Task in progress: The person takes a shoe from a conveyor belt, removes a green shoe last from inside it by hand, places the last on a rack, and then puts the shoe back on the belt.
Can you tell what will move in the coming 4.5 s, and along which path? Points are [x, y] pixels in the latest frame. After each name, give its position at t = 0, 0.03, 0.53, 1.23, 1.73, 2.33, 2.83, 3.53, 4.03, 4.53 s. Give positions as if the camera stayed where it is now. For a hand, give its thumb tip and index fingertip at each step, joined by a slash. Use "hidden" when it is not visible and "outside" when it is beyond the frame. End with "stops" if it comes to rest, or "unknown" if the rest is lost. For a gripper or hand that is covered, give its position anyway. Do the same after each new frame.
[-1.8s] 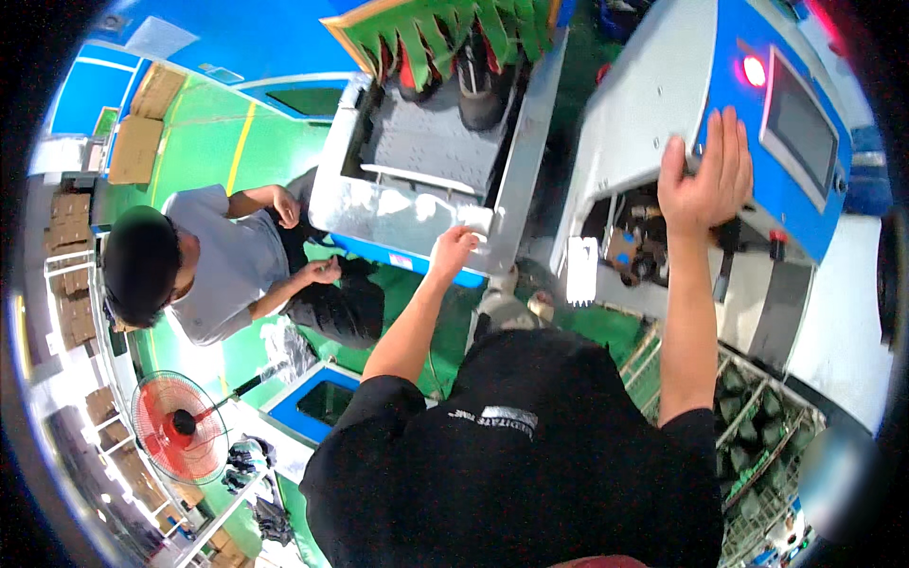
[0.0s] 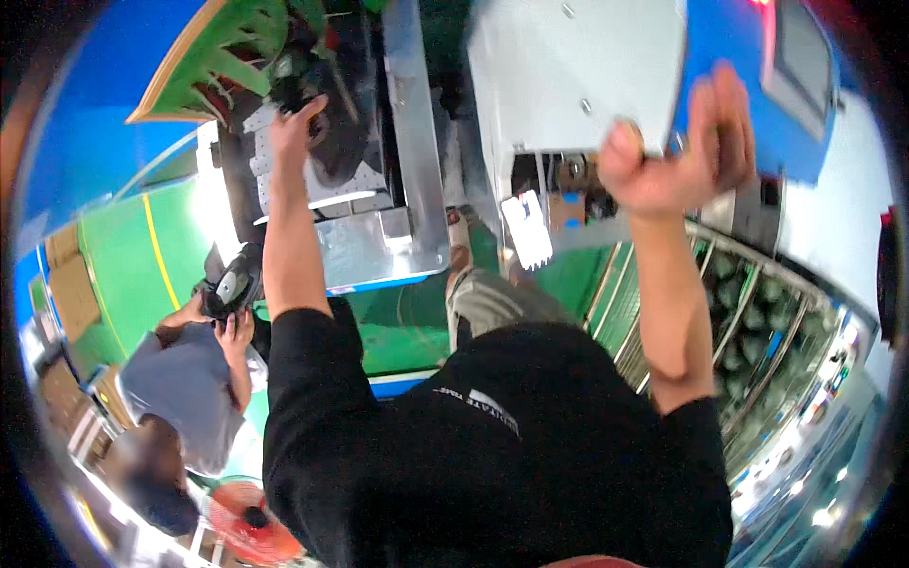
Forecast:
black and grey sneaker: [327, 128] [324, 137] [361, 255] [357, 244] stops
green shoe last: [291, 74] [293, 86] [362, 293] [383, 303] [376, 302] [375, 331] [358, 311] [355, 312] [345, 307] [338, 309]
left hand: [321, 99]/[306, 99] [314, 113]/[300, 112] [364, 267]/[329, 257] [377, 270]/[329, 281] [378, 274]/[330, 284] [367, 246]/[325, 257] [368, 246]/[316, 254] [371, 251]/[322, 256] stops
right hand: [626, 138]/[704, 96] [618, 124]/[692, 80] [624, 179]/[677, 139] [541, 247]/[549, 218] [531, 244]/[538, 212] [528, 248]/[553, 201] [508, 247]/[543, 202] [506, 234]/[541, 203] [506, 232]/[543, 197] [546, 228]/[549, 195]

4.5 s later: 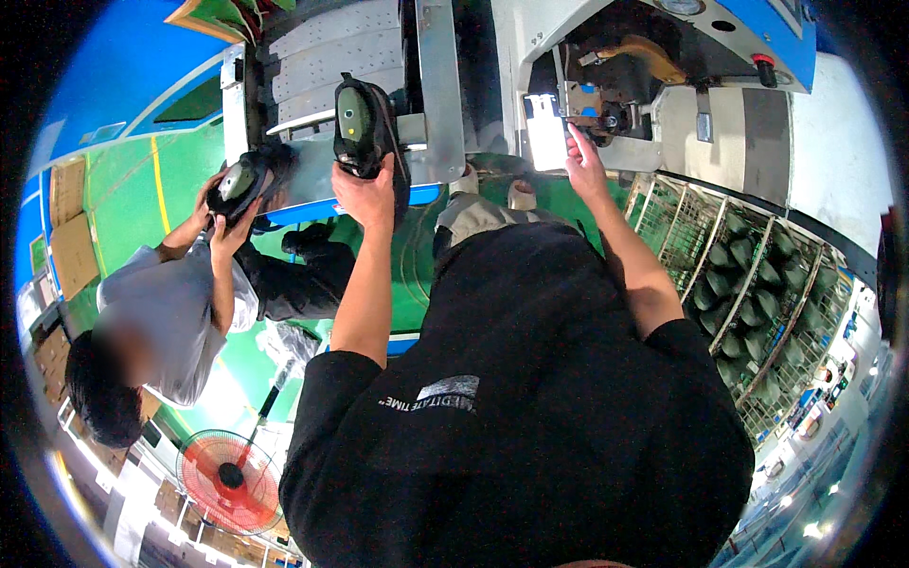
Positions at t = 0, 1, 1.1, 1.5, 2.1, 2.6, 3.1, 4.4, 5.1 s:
black and grey sneaker: [375, 142] [367, 144] [365, 144] [370, 145] [373, 145] [373, 146] [414, 234] [725, 255] [713, 246]
green shoe last: [354, 114] [344, 111] [340, 110] [345, 112] [351, 116] [348, 114] [364, 202] [743, 176] [721, 156]
left hand: [391, 158]/[338, 162] [382, 158]/[329, 154] [379, 156]/[325, 149] [380, 146]/[334, 144] [382, 152]/[336, 149] [380, 147]/[342, 146] [386, 256]/[390, 233] [703, 262]/[687, 202] [631, 209]/[647, 189]
right hand: [564, 159]/[569, 126] [570, 165]/[557, 124] [569, 170]/[556, 132] [561, 164]/[550, 135] [568, 170]/[565, 132] [551, 162]/[562, 125] [591, 216]/[586, 184] [761, 268]/[734, 229] [756, 253]/[728, 213]

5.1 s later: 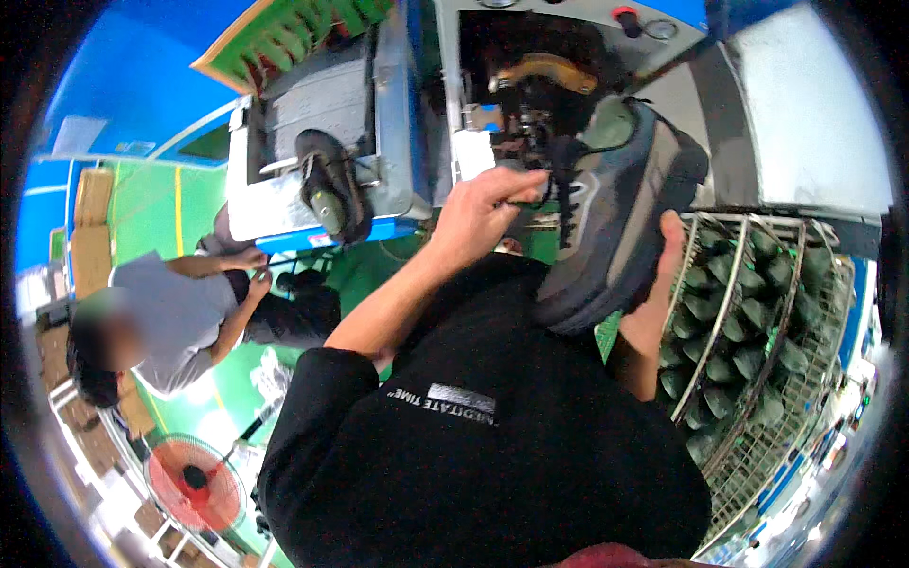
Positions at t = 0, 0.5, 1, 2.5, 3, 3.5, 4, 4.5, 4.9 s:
black and grey sneaker: [622, 220] [632, 221] [628, 233] [655, 229] [647, 224] [654, 226] [635, 224] [619, 226] [633, 231]
green shoe last: [608, 125] [619, 125] [626, 140] [644, 142] [637, 136] [657, 138] [601, 155] [582, 160] [600, 166]
left hand: [518, 195]/[532, 174] [559, 192]/[571, 173] [585, 212]/[589, 210] [569, 248]/[588, 242] [547, 266]/[595, 254] [529, 194]/[549, 175] [566, 223]/[549, 197] [546, 209]/[553, 203] [557, 226]/[560, 201]
right hand: [677, 215]/[641, 188] [680, 220]/[655, 195] [683, 228]/[645, 199] [705, 247]/[673, 213] [702, 235]/[661, 193] [714, 226]/[673, 194] [676, 214]/[644, 198] [655, 211]/[628, 198] [672, 216]/[636, 206]

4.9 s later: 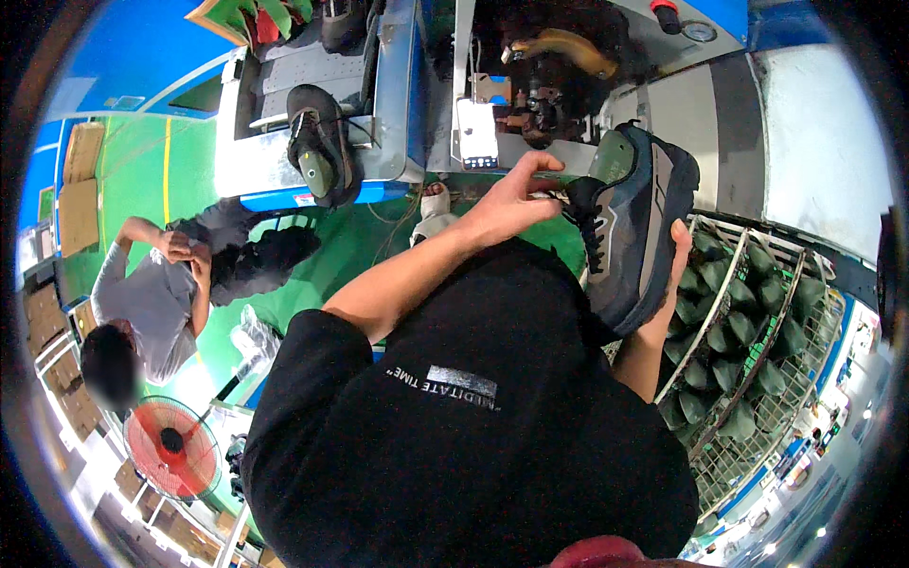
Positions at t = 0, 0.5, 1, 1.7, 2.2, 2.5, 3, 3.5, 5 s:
black and grey sneaker: [636, 230] [612, 181] [594, 130] [580, 114] [589, 108] [591, 143] [566, 247] [534, 242] [597, 264]
green shoe last: [612, 158] [576, 121] [555, 91] [562, 82] [568, 74] [571, 70] [571, 70] [557, 127] [649, 244]
left hand: [558, 214]/[563, 188] [554, 221]/[560, 210] [563, 184]/[567, 180] [513, 169]/[522, 174] [469, 186]/[472, 182] [493, 176]/[498, 182] [541, 178]/[563, 233] [504, 227]/[495, 236] [473, 273]/[471, 260]
right hand: [679, 221]/[643, 204] [647, 154]/[656, 140] [576, 105]/[632, 71] [560, 85]/[611, 53] [566, 102]/[625, 65] [564, 184]/[630, 144] [559, 314]/[599, 270] [561, 173]/[558, 155] [651, 242]/[648, 249]

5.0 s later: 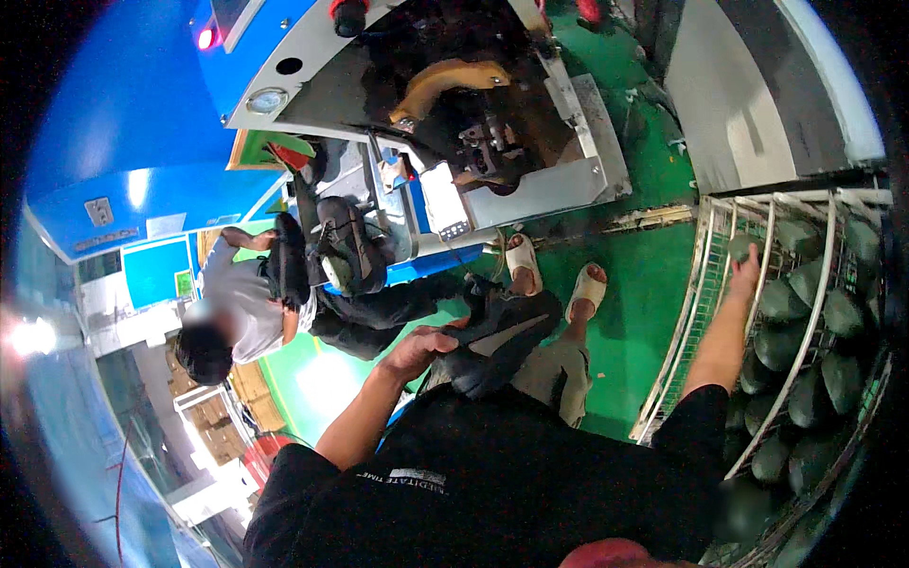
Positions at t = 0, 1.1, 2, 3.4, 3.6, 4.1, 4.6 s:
black and grey sneaker: [494, 338] [331, 241] [374, 209] stops
black and grey sneaker: [348, 244] [348, 244] [348, 244] [305, 311] [292, 359] [499, 278] [523, 219]
green shoe last: [335, 271] [335, 271] [335, 271] [291, 352] [258, 354] [375, 228] [402, 174]
left hand: [446, 342]/[465, 326] [317, 297]/[326, 272] [413, 253]/[401, 256] [288, 357]/[304, 340] [283, 356]/[315, 338] [418, 300]/[421, 281] [469, 299]/[483, 262]
right hand: [749, 246]/[751, 256] [477, 255]/[458, 229] [494, 252]/[492, 240] [393, 284]/[338, 266] [310, 372]/[265, 390] [531, 234]/[507, 230] [499, 171]/[539, 106]

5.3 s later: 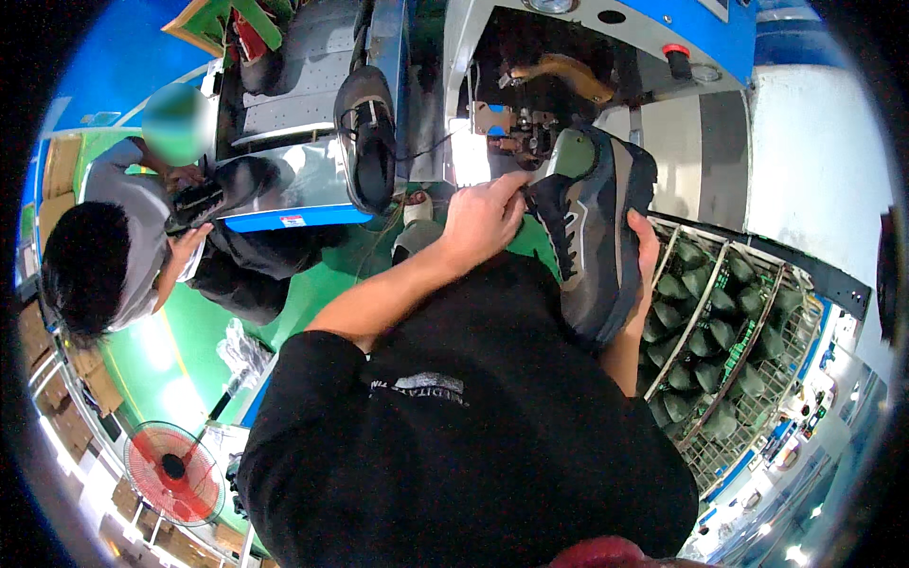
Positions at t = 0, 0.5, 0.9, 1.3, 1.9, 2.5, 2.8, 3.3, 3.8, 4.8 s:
black and grey sneaker: [599, 230] [604, 222] [595, 174] [581, 169] [578, 153] [594, 200] [588, 269] [530, 310] [495, 249] [511, 259]
green shoe last: [571, 153] [573, 159] [552, 129] hidden hidden [569, 126] [569, 126] [626, 183] [632, 289] hidden
left hand: [519, 199]/[525, 181] [520, 243]/[510, 258] [490, 202]/[494, 214] [479, 198]/[479, 214] [476, 198]/[481, 211] [508, 205]/[504, 205] [537, 215]/[548, 256] [546, 276]/[532, 264] [484, 228]/[474, 239] [482, 276]/[458, 273]
right hand: [634, 211]/[613, 198] [621, 203]/[650, 165] [586, 148]/[630, 99] [560, 144]/[599, 91] [563, 129]/[597, 89] [571, 226]/[628, 204] [574, 296]/[620, 271] [569, 221]/[569, 188] [584, 324]/[586, 301] [606, 273]/[605, 276]

